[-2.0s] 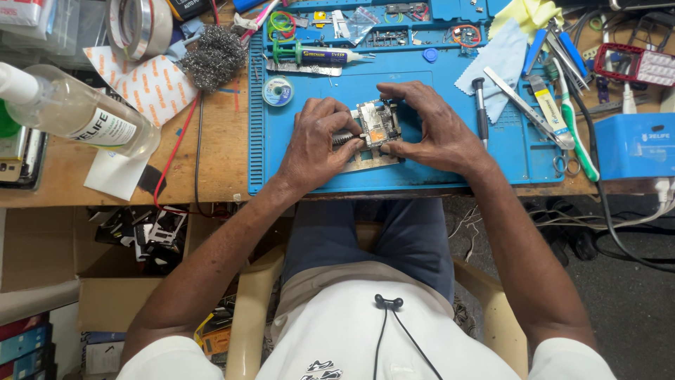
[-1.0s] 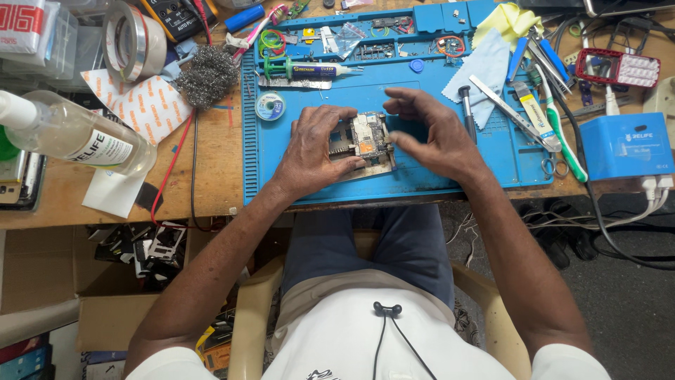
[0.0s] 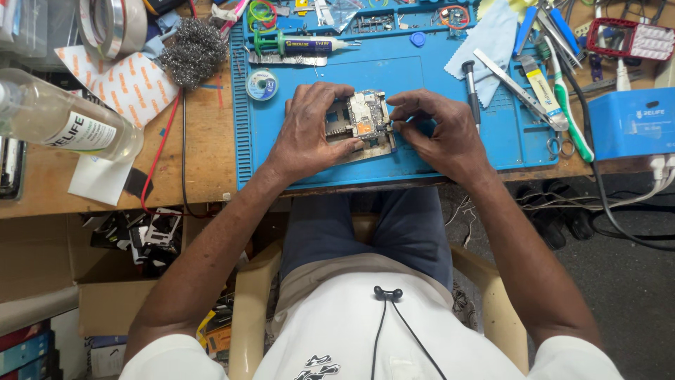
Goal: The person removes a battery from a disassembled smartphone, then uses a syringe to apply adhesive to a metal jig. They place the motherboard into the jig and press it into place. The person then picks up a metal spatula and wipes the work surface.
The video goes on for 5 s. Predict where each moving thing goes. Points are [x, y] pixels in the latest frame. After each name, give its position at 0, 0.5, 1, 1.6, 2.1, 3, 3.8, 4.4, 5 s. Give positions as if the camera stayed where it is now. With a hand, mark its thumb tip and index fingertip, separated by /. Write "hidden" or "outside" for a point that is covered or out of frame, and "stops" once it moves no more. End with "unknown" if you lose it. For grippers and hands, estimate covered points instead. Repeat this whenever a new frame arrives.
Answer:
phone motherboard: [364, 115] [363, 116] [363, 115] [365, 115] [365, 115] [362, 116] [383, 102] [388, 100] [384, 105]
left hand: [359, 148]/[351, 94] [359, 149]/[352, 96] [361, 150]/[352, 95] [365, 152]/[354, 95] [365, 151]/[352, 94] [359, 148]/[351, 94] [361, 145]/[357, 92] [350, 135]/[344, 125] [348, 137]/[341, 129]
right hand: [399, 126]/[391, 101] [395, 133]/[390, 105] [395, 132]/[391, 106] [396, 133]/[391, 107] [398, 132]/[393, 107] [399, 133]/[393, 107] [399, 95]/[399, 74] [401, 108]/[407, 70] [396, 124]/[404, 76]

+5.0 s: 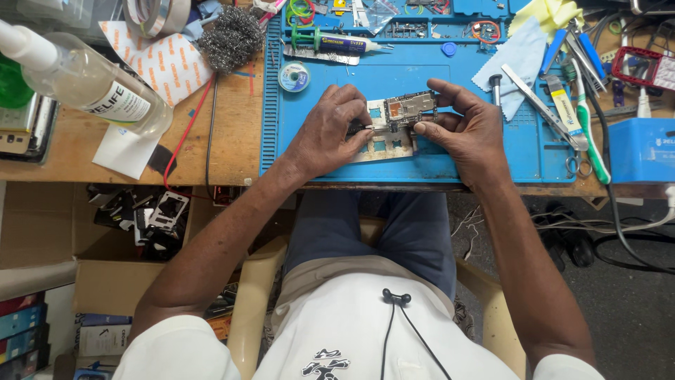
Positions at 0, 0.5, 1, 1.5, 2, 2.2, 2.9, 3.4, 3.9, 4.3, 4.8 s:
phone motherboard: [410, 108] [430, 99] [429, 100] [421, 105] [394, 122] [393, 125] [387, 123] [389, 114] [355, 112] [353, 111] [382, 117]
metal PCB holder jig: [378, 133] [371, 129] [369, 128] [378, 130] [379, 134] [379, 133] [376, 134] [376, 134] [361, 141] [360, 139] [376, 131]
left hand: [372, 135]/[366, 127] [346, 138]/[342, 121] [353, 137]/[348, 119] [369, 131]/[364, 126] [365, 135]/[360, 124] [368, 137]/[360, 124] [372, 151]/[376, 100] [374, 148]/[381, 100] [368, 148]/[371, 105] [366, 147]/[368, 113] [365, 144]/[368, 102]
right hand: [420, 127]/[433, 81] [434, 121]/[454, 79] [434, 122]/[453, 80] [426, 129]/[443, 84] [399, 151]/[409, 106] [396, 153]/[408, 110] [390, 154]/[401, 109] [401, 141]/[413, 98] [377, 144]/[387, 95] [377, 145]/[387, 94] [433, 132]/[435, 110]

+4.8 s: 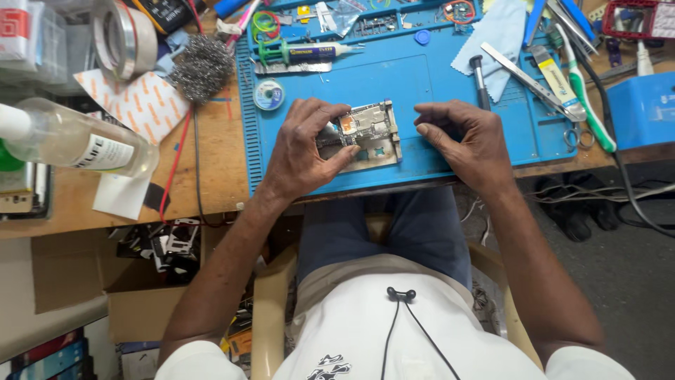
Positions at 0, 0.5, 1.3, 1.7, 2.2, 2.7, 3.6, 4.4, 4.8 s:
left hand: [352, 152]/[347, 111] [357, 157]/[352, 117] [358, 156]/[353, 116] [360, 156]/[354, 115] [361, 157]/[356, 117] [363, 159]/[357, 116] [357, 143]/[341, 92] [346, 144]/[331, 99] [349, 143]/[332, 100]
right hand: [419, 129]/[418, 106] [408, 144]/[405, 129] [396, 107]/[392, 99] [397, 114]/[393, 107] [397, 113]/[393, 105] [406, 141]/[404, 131] [377, 151]/[366, 113] stops

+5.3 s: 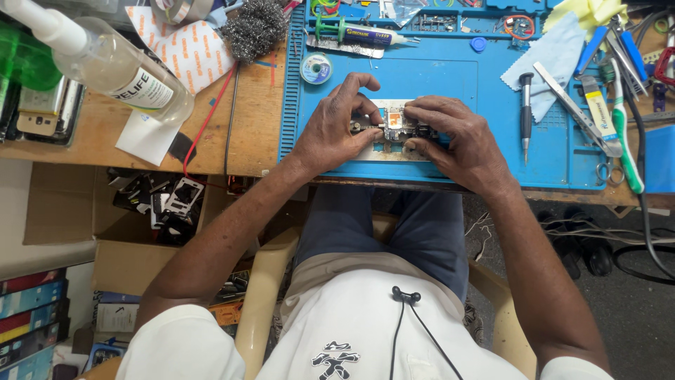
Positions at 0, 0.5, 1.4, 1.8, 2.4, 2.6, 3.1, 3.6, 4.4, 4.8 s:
phone motherboard: [400, 121] [408, 120] [408, 120] [409, 118] [415, 115] [407, 113] [407, 112] [395, 116] [404, 121] [405, 118]
metal PCB holder jig: [391, 131] [388, 129] [396, 125] [391, 127] [419, 134] [415, 133] [414, 131] [409, 122] [420, 118] [421, 115]
left hand: [380, 133]/[377, 91] [349, 143]/[349, 102] [394, 141]/[395, 80] [355, 141]/[359, 100] [415, 178]/[411, 165] [394, 157]/[398, 131] [372, 116]/[381, 68] [361, 141]/[360, 99] [382, 160]/[380, 63] [383, 157]/[380, 59]
right hand: [409, 147]/[406, 109] [466, 133]/[485, 99] [478, 126]/[491, 103] [437, 152]/[446, 137] [455, 90]/[456, 84] [446, 82]/[446, 70] [391, 176]/[451, 119] [423, 168]/[443, 88] [448, 149]/[471, 81] [457, 141]/[478, 82]

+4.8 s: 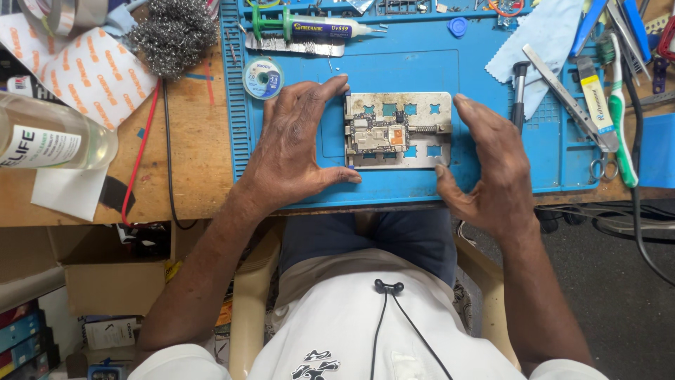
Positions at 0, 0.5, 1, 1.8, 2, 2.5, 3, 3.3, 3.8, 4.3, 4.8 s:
left hand: [360, 189]/[343, 81] [364, 185]/[341, 84] [368, 181]/[340, 88] [367, 177]/[340, 88] [367, 178]/[341, 88] [366, 185]/[343, 89] [361, 182]/[343, 87] [299, 166]/[280, 140] [282, 163]/[263, 136] stops
right hand: [442, 164]/[463, 105] [479, 158]/[488, 132] [495, 160]/[507, 130] [495, 157]/[509, 128] [496, 158]/[511, 127] [499, 158]/[515, 128] [503, 155]/[516, 130] [641, 107]/[661, 88] [670, 57]/outside [393, 55]/[386, 41] [416, 7]/outside

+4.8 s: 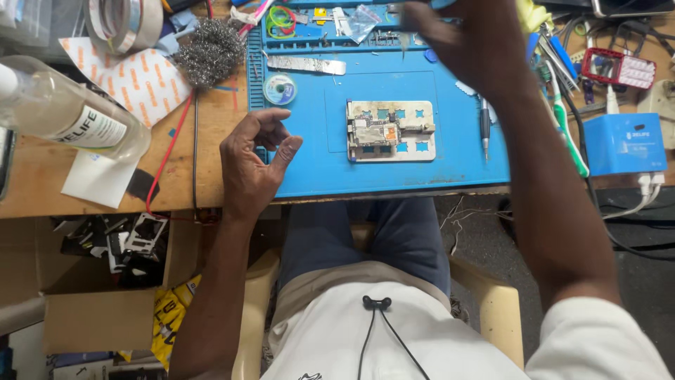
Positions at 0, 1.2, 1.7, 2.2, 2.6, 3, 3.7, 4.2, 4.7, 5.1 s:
flux syringe with green plunger: hidden [469, 108] [476, 106] [468, 105] [467, 103] [466, 102] [465, 99] [466, 91] [462, 90] [459, 90]
left hand: [302, 137]/[287, 115] [311, 129]/[293, 103] [400, 140]/[400, 119] [312, 108]/[306, 122] [297, 105]/[298, 113] [302, 109]/[297, 110] [305, 112]/[297, 108] stops
right hand: [408, 10]/outside [466, 112]/[522, 90] [479, 109]/[546, 85] [465, 107]/[524, 82] [465, 104]/[523, 80] [463, 101]/[523, 78] [464, 101]/[521, 77] [463, 91]/[523, 66] [459, 91]/[518, 66] [456, 91]/[512, 66]

